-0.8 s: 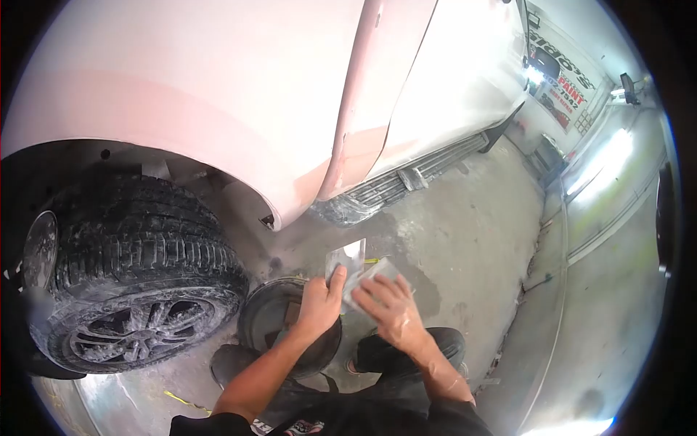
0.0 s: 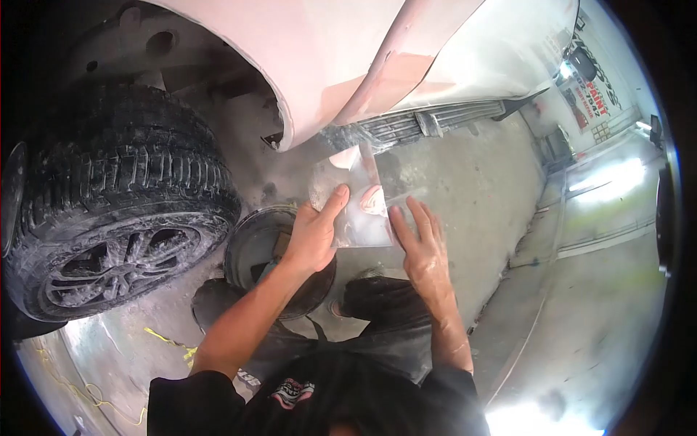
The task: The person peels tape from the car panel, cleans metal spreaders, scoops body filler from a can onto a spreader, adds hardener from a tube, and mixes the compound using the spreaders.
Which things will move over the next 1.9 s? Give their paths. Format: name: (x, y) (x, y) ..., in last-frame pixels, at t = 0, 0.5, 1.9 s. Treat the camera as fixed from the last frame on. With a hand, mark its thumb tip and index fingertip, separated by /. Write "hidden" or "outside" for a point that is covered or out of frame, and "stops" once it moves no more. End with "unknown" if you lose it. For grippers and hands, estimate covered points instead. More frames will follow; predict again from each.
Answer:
plain metal spreader: (401, 218) (387, 209) (383, 215)
left hand: (343, 185)/(356, 183) (343, 186)/(355, 200) (338, 181)/(348, 195)
right hand: (415, 244)/(396, 210) (403, 249)/(385, 213) (398, 231)/(384, 202)

